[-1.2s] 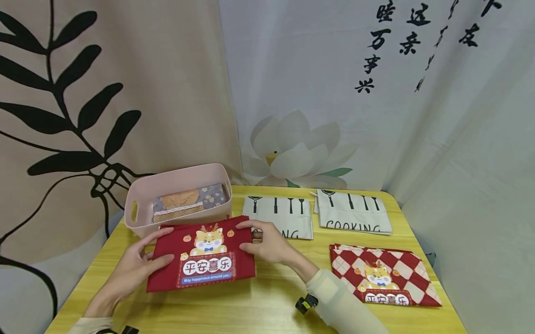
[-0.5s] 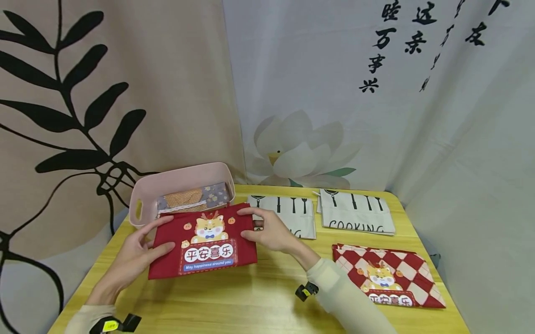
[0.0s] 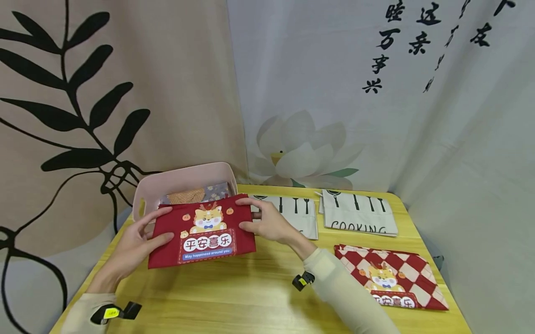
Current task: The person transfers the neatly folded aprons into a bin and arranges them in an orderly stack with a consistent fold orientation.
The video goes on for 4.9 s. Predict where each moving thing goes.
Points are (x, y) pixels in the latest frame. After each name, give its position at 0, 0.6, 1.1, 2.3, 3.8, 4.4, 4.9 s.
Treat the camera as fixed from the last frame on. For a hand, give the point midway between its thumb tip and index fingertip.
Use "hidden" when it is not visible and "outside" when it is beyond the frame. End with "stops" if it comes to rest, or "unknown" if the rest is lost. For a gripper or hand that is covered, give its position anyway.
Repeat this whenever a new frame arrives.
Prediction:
solid red folded apron with cartoon dog: (203, 232) (201, 219) (199, 211) (193, 195) (189, 188) (190, 190) (194, 203)
left hand: (168, 219) (166, 209) (163, 202) (158, 188) (155, 184) stops
right hand: (232, 214) (229, 203) (226, 195) (222, 180) (217, 172) stops

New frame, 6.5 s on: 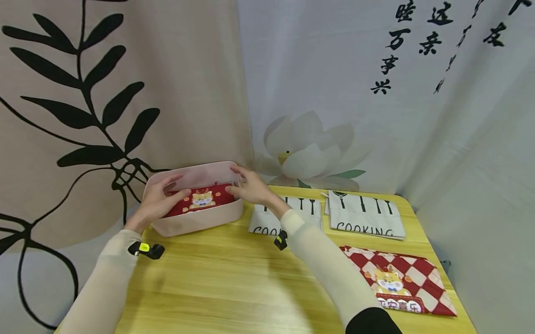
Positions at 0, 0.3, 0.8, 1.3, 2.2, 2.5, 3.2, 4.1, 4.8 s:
left hand: (183, 183) (189, 184) (200, 186) (211, 186) (239, 191) (249, 192) (269, 199) (271, 211) (267, 216)
right hand: (224, 177) (228, 179) (237, 183) (246, 186) (270, 194) (280, 197) (297, 203) (305, 210) (306, 213)

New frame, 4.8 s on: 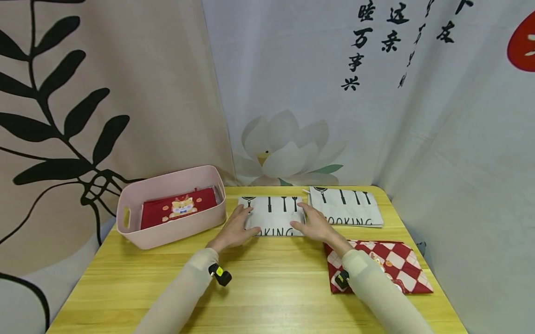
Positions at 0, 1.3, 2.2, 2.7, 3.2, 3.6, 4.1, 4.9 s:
white folded COOKING apron: (272, 216) (273, 219) (273, 222) (276, 224) (282, 230) (282, 233) (282, 234) (283, 229)
left hand: (251, 217) (249, 223) (251, 227) (251, 228) (249, 229) (251, 231) (252, 232) (252, 227)
right hand: (290, 211) (291, 215) (293, 215) (294, 217) (296, 218) (297, 219) (298, 220) (304, 217)

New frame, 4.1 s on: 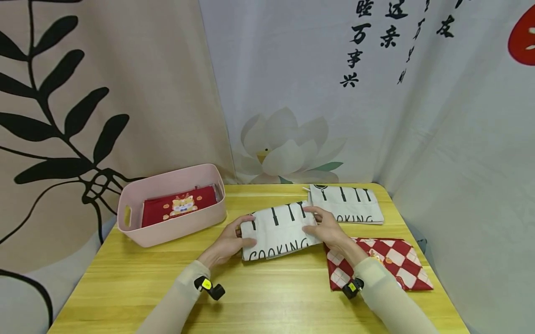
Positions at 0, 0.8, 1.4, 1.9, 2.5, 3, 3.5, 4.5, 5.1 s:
white folded COOKING apron: (280, 231) (281, 226) (281, 222) (274, 218) (265, 214) (255, 211) (244, 208) (224, 207) (213, 205)
left hand: (251, 229) (252, 225) (249, 220) (242, 215) (232, 213) (222, 210) (211, 208) (190, 208) (176, 205)
right hand: (297, 218) (303, 214) (304, 211) (299, 209) (292, 205) (282, 202) (272, 198) (251, 194) (240, 193)

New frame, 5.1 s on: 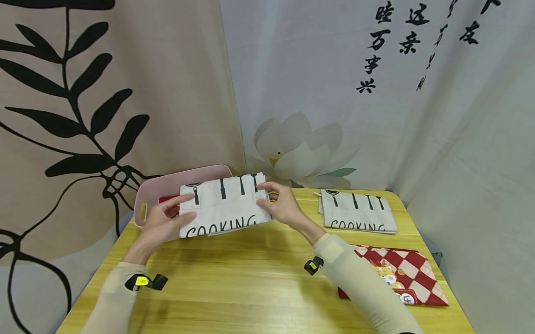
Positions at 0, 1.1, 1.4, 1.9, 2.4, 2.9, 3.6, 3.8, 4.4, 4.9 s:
white folded COOKING apron: (225, 205) (209, 202) (204, 200) (199, 196) (194, 193) (190, 192) (186, 193) (186, 194) (182, 194) (180, 195)
left hand: (190, 204) (175, 201) (171, 199) (165, 196) (160, 192) (156, 190) (151, 191) (151, 192) (146, 194) (144, 196)
right hand: (252, 195) (237, 191) (233, 190) (228, 184) (223, 180) (218, 179) (213, 180) (213, 180) (209, 180) (208, 181)

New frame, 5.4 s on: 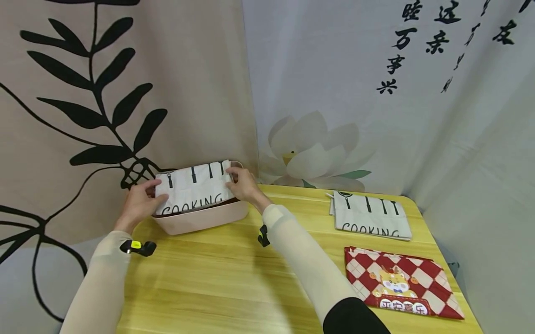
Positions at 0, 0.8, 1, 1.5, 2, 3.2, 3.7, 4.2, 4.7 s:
left hand: (159, 188) (169, 188) (174, 188) (187, 188) (203, 185) (238, 186) (261, 188) (279, 192) (293, 197)
right hand: (221, 176) (221, 178) (223, 178) (233, 178) (243, 183) (280, 190) (302, 195) (319, 200) (337, 205)

